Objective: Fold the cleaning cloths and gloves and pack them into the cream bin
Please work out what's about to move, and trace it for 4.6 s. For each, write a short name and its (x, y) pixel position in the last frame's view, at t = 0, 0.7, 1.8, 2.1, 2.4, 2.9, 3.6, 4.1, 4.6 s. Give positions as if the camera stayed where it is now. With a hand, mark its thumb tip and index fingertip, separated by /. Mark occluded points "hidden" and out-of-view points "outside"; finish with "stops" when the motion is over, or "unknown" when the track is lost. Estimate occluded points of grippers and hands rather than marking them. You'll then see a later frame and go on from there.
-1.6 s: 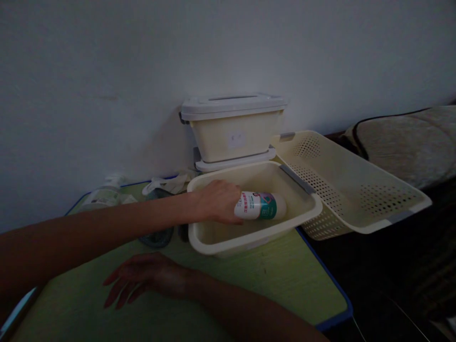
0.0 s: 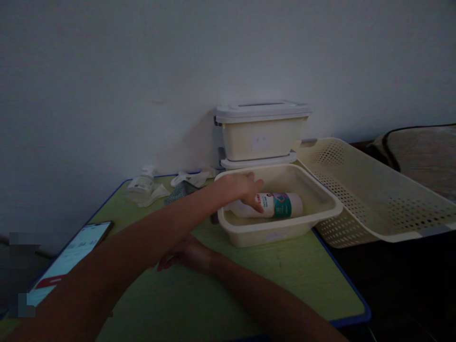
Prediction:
gray-green cleaning cloth: (182, 193) (182, 193) (149, 199) (144, 225) (138, 231) (105, 204) (95, 182) (164, 270) (127, 285)
left hand: (262, 210)/(259, 185) (164, 195)/(159, 196) (124, 189)/(131, 184) (139, 191)/(138, 194) (134, 193)/(131, 201) (37, 174)/(37, 176) outside (73, 328)/(90, 333) (52, 305)/(82, 275)
right hand: (156, 242)/(153, 254) (163, 239)/(170, 241) (172, 232)/(172, 227) (177, 222)/(173, 213) (168, 218)/(160, 193) (157, 173)/(154, 174) (151, 148)/(143, 148) (229, 326)/(200, 321) (200, 320)/(145, 298)

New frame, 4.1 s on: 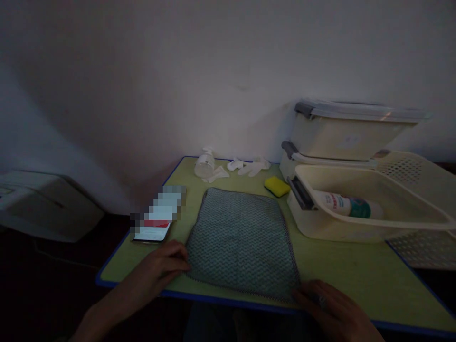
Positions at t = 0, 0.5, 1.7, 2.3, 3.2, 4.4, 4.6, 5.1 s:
gray-green cleaning cloth: (241, 241) (241, 243) (238, 241) (242, 243) (248, 267) (239, 252) (240, 253) (247, 249)
left hand: (182, 264)/(193, 273) (190, 242)/(202, 225) (228, 217)/(224, 197) (214, 276)/(225, 244) (175, 286)/(193, 277) (199, 218)/(203, 209) (200, 220)/(204, 208) (218, 229)/(223, 218)
right hand: (317, 303)/(288, 291) (349, 286)/(305, 254) (248, 223)/(253, 203) (264, 282)/(257, 245) (331, 293)/(315, 278) (292, 229)/(279, 221) (291, 229)/(277, 218) (288, 238)/(266, 219)

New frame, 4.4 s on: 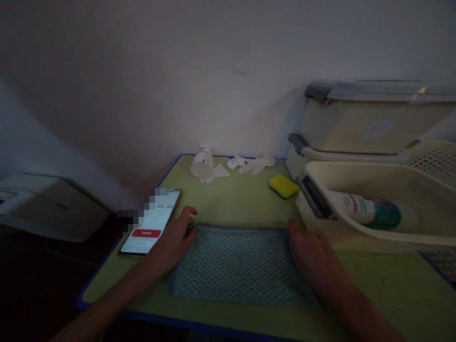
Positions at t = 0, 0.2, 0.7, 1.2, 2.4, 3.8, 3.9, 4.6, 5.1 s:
left hand: (194, 226)/(199, 215) (196, 227)/(201, 212) (214, 239)/(221, 225) (224, 266)/(234, 236) (210, 236)/(206, 222) (208, 222)/(208, 227) (208, 222)/(209, 226) (208, 219)/(210, 224) (208, 226)/(214, 220)
right hand: (302, 238)/(287, 226) (302, 237)/(284, 223) (299, 254)/(271, 228) (253, 261)/(250, 230) (312, 267)/(300, 253) (313, 259)/(289, 241) (301, 253)/(279, 233) (260, 252)/(276, 223) (260, 250)/(266, 222)

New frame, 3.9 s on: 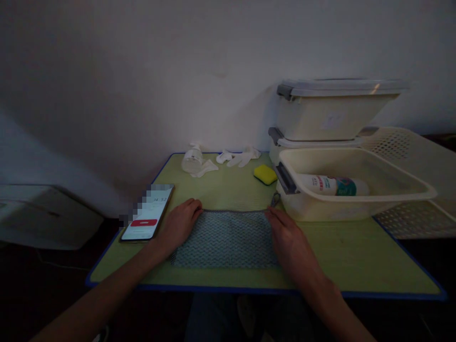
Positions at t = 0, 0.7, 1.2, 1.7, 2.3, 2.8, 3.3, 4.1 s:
gray-green cleaning cloth: (229, 238) (229, 238) (229, 238) (244, 239) (240, 240) (231, 239) (226, 238) (224, 234)
left hand: (200, 209)/(201, 214) (199, 207)/(201, 212) (199, 211)/(204, 207) (217, 232)/(220, 213) (228, 241)/(225, 214) (214, 241)/(212, 215) (196, 236)/(187, 216) (173, 234)/(169, 241)
right hand: (277, 225)/(260, 212) (245, 229)/(259, 206) (245, 227)/(250, 205) (225, 237)/(230, 214) (249, 240)/(261, 215) (239, 241)/(250, 215) (251, 247)/(251, 223) (276, 267)/(261, 257)

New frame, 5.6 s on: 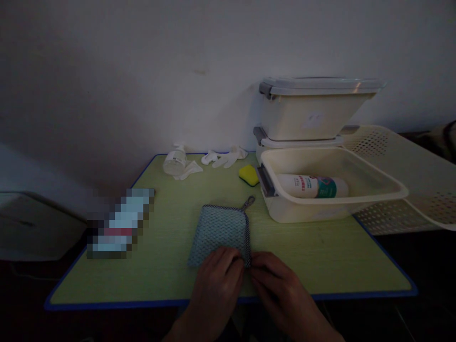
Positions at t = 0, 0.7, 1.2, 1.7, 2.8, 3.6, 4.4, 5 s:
gray-green cleaning cloth: (222, 235) (227, 233) (225, 232) (224, 233) (221, 249) stops
left hand: (240, 264)/(245, 270) (229, 242)/(229, 215) (227, 247)/(225, 213) (227, 246)/(225, 213) (222, 216)/(227, 208) (221, 224)/(224, 220) (210, 226)/(221, 229) (208, 227)/(221, 231)
right hand: (256, 277)/(242, 282) (235, 242)/(229, 223) (226, 254)/(227, 224) (226, 254)/(226, 225) (240, 225)/(236, 220) (239, 218)/(239, 221) (235, 213)/(237, 210) (235, 212)/(233, 206)

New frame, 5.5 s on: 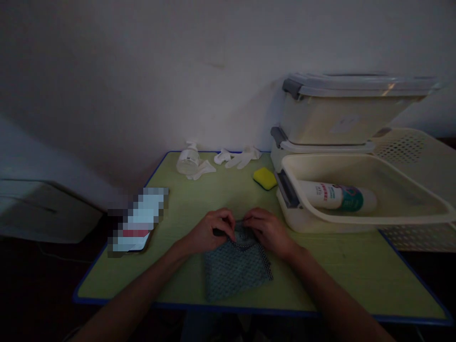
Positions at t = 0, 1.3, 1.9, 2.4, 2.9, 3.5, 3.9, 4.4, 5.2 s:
gray-green cleaning cloth: (237, 262) (242, 260) (247, 252) (229, 254) (227, 248) (229, 255) (234, 254) (237, 268) (236, 263)
left hand: (227, 233)/(237, 244) (247, 233)/(248, 228) (254, 266)/(248, 222) (230, 256)/(223, 227) (233, 258)/(222, 225) (231, 268)/(224, 229) (234, 302)/(233, 249) (222, 304)/(233, 267) (211, 270)/(211, 276)
right hand: (249, 226)/(240, 231) (257, 233)/(252, 233) (259, 231)/(254, 230) (233, 243)/(229, 220) (237, 246)/(230, 221) (233, 250)/(229, 219) (240, 296)/(238, 242) (249, 303)/(240, 259) (260, 276)/(255, 272)

